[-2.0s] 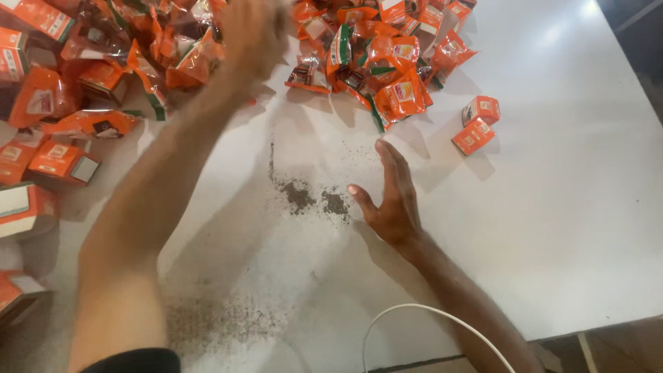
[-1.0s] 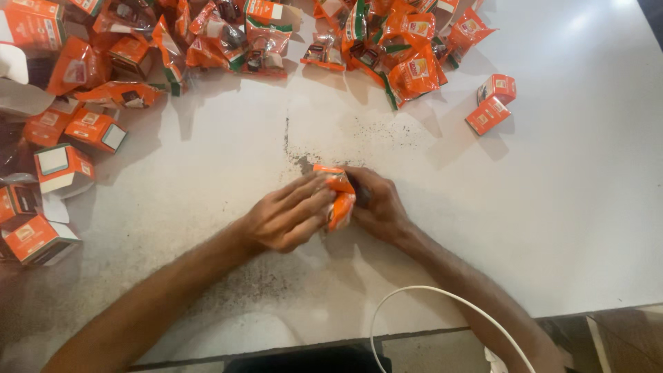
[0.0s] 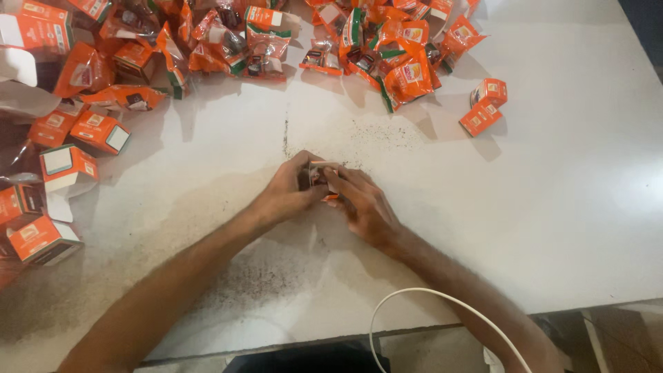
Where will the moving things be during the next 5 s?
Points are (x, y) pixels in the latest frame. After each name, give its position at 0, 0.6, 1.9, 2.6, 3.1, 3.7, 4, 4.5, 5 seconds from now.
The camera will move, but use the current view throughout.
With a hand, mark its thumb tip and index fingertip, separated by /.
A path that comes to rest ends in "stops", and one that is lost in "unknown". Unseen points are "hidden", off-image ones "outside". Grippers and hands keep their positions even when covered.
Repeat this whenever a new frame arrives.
small orange carton: (322, 181) (324, 186) (348, 158) (455, 103) stops
small orange carton: hidden hidden hidden (374, 134) (360, 163) (345, 180) (345, 183) (333, 179) (336, 185)
orange and green plastic packet: (322, 56) (322, 56) (322, 56) (322, 56) (334, 93) (337, 179) (349, 184) (336, 180) hidden
left hand: (319, 184)/(325, 169) (326, 174)/(320, 174) (313, 170)/(314, 150) (371, 143)/(357, 126) (332, 104)/(325, 82) (339, 197)/(332, 188) (338, 192)/(342, 180) (334, 172)/(328, 169) (326, 182)/(335, 163)
right hand: (329, 202)/(325, 171) (333, 200)/(330, 175) (350, 173)/(348, 157) (360, 162)/(389, 118) (361, 181)/(367, 147) (329, 202)/(346, 176) (335, 206)/(345, 173) (337, 198)/(342, 171) (331, 202)/(340, 183)

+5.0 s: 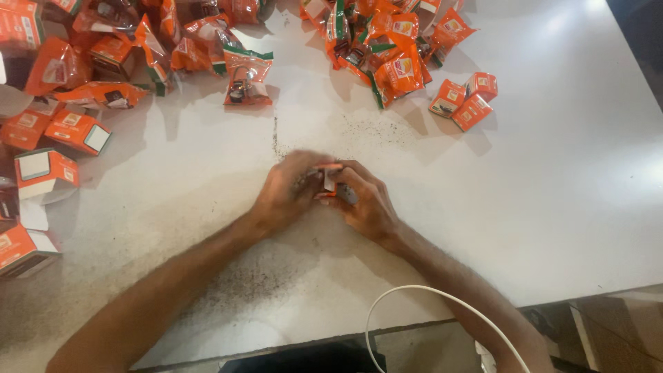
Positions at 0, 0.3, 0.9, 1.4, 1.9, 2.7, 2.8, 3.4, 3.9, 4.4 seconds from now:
small orange carton: (328, 181) (328, 181) (333, 188) (416, 101) stops
small orange carton: (77, 133) (77, 133) (77, 133) (234, 152) (438, 121) (443, 129) stops
small orange carton: (25, 127) (25, 127) (25, 127) (25, 127) (41, 122) (327, 182) (329, 182) (321, 189) (311, 188) (313, 188)
orange and green plastic packet: (248, 78) (248, 78) (248, 78) (248, 78) (248, 78) (274, 95) (285, 103) (318, 193) (306, 191) hidden
orange and green plastic packet: (102, 95) (102, 95) (102, 95) (102, 95) (102, 95) (219, 106) (232, 116) (249, 138) stops
left hand: (318, 178)/(327, 160) (317, 195)/(321, 174) (306, 216)/(318, 198) (232, 183)/(232, 138) (107, 114)/(45, 95) (280, 98)/(276, 88) (286, 114)/(287, 99) (314, 197)/(311, 183) (307, 179)/(308, 173) (308, 187)/(310, 172)
right hand: (323, 200)/(332, 180) (322, 199)/(343, 171) (322, 197)/(322, 194) (298, 205)/(303, 157) (357, 153)/(374, 117) (325, 200)/(326, 169) (327, 202)/(333, 171) (316, 211)/(324, 179) (314, 211)/(321, 180) (312, 212)/(319, 185)

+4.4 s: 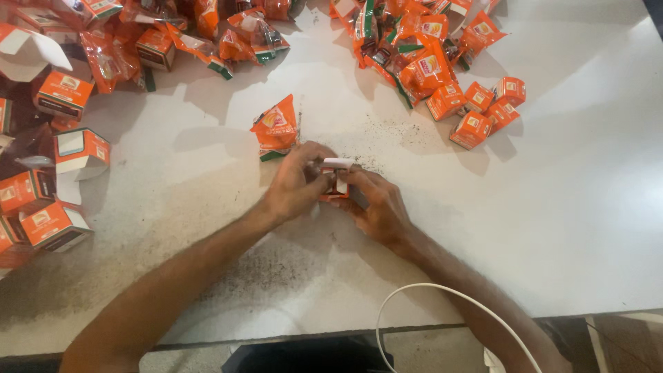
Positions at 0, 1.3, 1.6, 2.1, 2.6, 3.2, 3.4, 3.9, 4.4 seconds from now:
small orange carton: (335, 180) (416, 107) stops
small orange carton: hidden hidden (356, 179) (347, 176) (346, 171) (340, 173) (341, 174) (336, 174) (338, 181)
orange and green plastic packet: (276, 127) (276, 127) (276, 127) (296, 133) (337, 180) (326, 174) (331, 173) (336, 177) hidden
left hand: (331, 177)/(335, 162) outside (338, 182)/(332, 156) (310, 150)/(309, 132) (339, 206)/(344, 173) (333, 181)/(325, 147) (339, 178)/(332, 166) (330, 165)/(332, 169) (334, 201)/(335, 180)
right hand: (334, 203)/(343, 176) (343, 172)/(366, 130) (344, 194)/(348, 157) (341, 194)/(346, 166) (343, 201)/(345, 169) (335, 201)/(340, 169) (336, 200)/(352, 163) (339, 196)/(342, 174) (338, 199)/(359, 160)

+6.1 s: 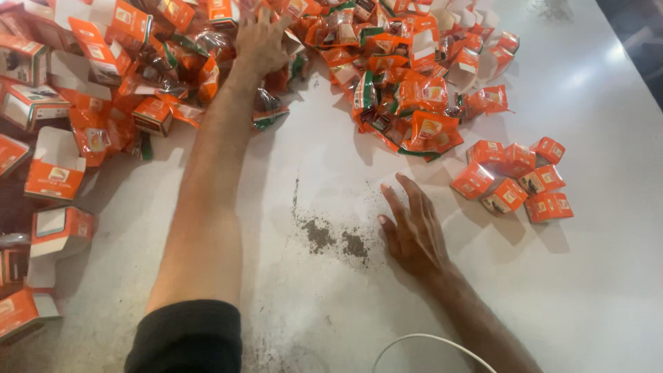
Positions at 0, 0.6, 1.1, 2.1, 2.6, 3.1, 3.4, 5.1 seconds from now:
small orange carton: hidden (376, 256) (343, 271) (330, 280) (325, 282) (331, 285) (329, 283) (525, 180)
orange and green plastic packet: hidden (258, 190) (289, 214) (329, 292) (321, 287) hidden hidden hidden
left hand: (298, 41)/(298, 4) (356, 263)/(368, 234) (297, 229)/(289, 197) (332, 276)/(301, 238) (305, 261)/(320, 266) (325, 281)/(334, 268) (326, 295)/(329, 281) unknown
right hand: (382, 216)/(386, 183) (357, 270)/(385, 228) (345, 292)/(353, 258) (337, 300)/(347, 261) (336, 297)/(332, 271) (337, 298)/(347, 274) (338, 294)/(352, 268) (350, 262)/(361, 220)

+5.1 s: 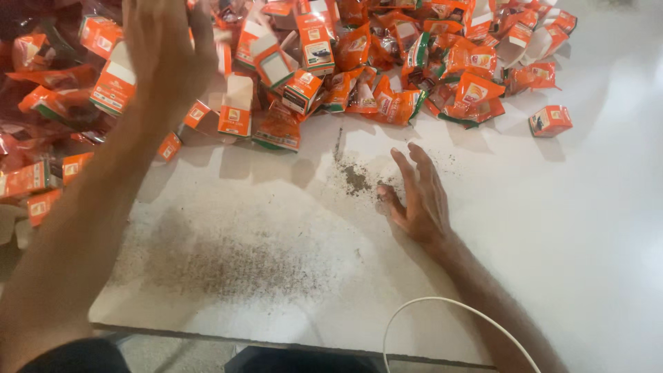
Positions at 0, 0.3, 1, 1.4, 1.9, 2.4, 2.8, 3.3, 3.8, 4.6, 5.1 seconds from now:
small orange carton: (235, 114) (235, 104) (389, 189) (382, 202) (380, 207) (371, 204) (367, 202) (372, 213) (374, 211) (516, 144) (516, 144)
small orange carton: (301, 91) (301, 91) (301, 91) (301, 91) (301, 91) (301, 91) (301, 91) (301, 91) (301, 91) (385, 194) (369, 209)
orange and green plastic packet: (396, 104) (396, 104) (402, 113) (363, 213) (373, 204) (367, 203) (362, 200) hidden hidden hidden hidden
orange and green plastic packet: (278, 127) (278, 127) (278, 127) (278, 127) (278, 127) (278, 127) (278, 127) (278, 127) (278, 127) (278, 127) (296, 161)
right hand: (381, 190)/(396, 150) (370, 201)/(381, 168) (379, 207)/(395, 177) (375, 222)/(384, 196) (365, 226)/(376, 186) (363, 227)/(385, 189) (367, 226)/(372, 194) (365, 225)/(377, 204) (364, 224)/(386, 200) (377, 213)/(381, 186) (360, 231)/(370, 203)

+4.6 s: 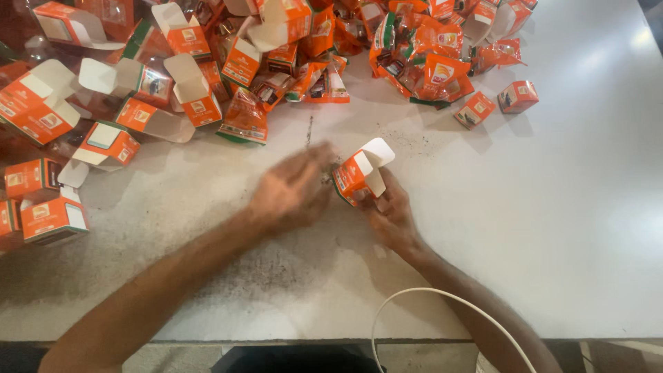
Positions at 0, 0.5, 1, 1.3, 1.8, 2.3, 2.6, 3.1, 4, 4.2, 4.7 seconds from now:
small orange carton: (360, 174) (345, 191) (345, 187) (348, 188) (345, 192) (334, 190) (339, 199) (338, 201) (454, 114) stops
small orange carton: (282, 25) (282, 25) (282, 25) (282, 25) (282, 25) (282, 25) (282, 25) (282, 25) (365, 180) (352, 186) (359, 200)
orange and green plastic packet: (245, 116) (266, 146) (340, 196) (344, 192) (343, 193) hidden hidden hidden hidden hidden hidden
orange and green plastic packet: (272, 88) (272, 88) (272, 88) (272, 88) (272, 88) (272, 88) (272, 88) (272, 88) (278, 97) (279, 98) (342, 209)
left hand: (320, 178)/(318, 147) (274, 163)/(268, 141) (338, 216)/(344, 191) (346, 204)/(347, 185) (333, 186)/(338, 176) (323, 181)/(324, 170) (329, 197)/(343, 183) (334, 216)/(338, 202) (312, 122)/(322, 100) (271, 124)/(280, 88) (331, 205)/(329, 202)
right hand: (355, 194)/(358, 168) (340, 215)/(348, 185) (338, 214)/(343, 180) (333, 216)/(345, 187) (335, 215)/(357, 172) (334, 214)/(338, 187) (333, 215)/(350, 195) (333, 215)/(352, 191) (354, 195)/(363, 164) (344, 205)/(356, 171) (340, 212)/(342, 179)

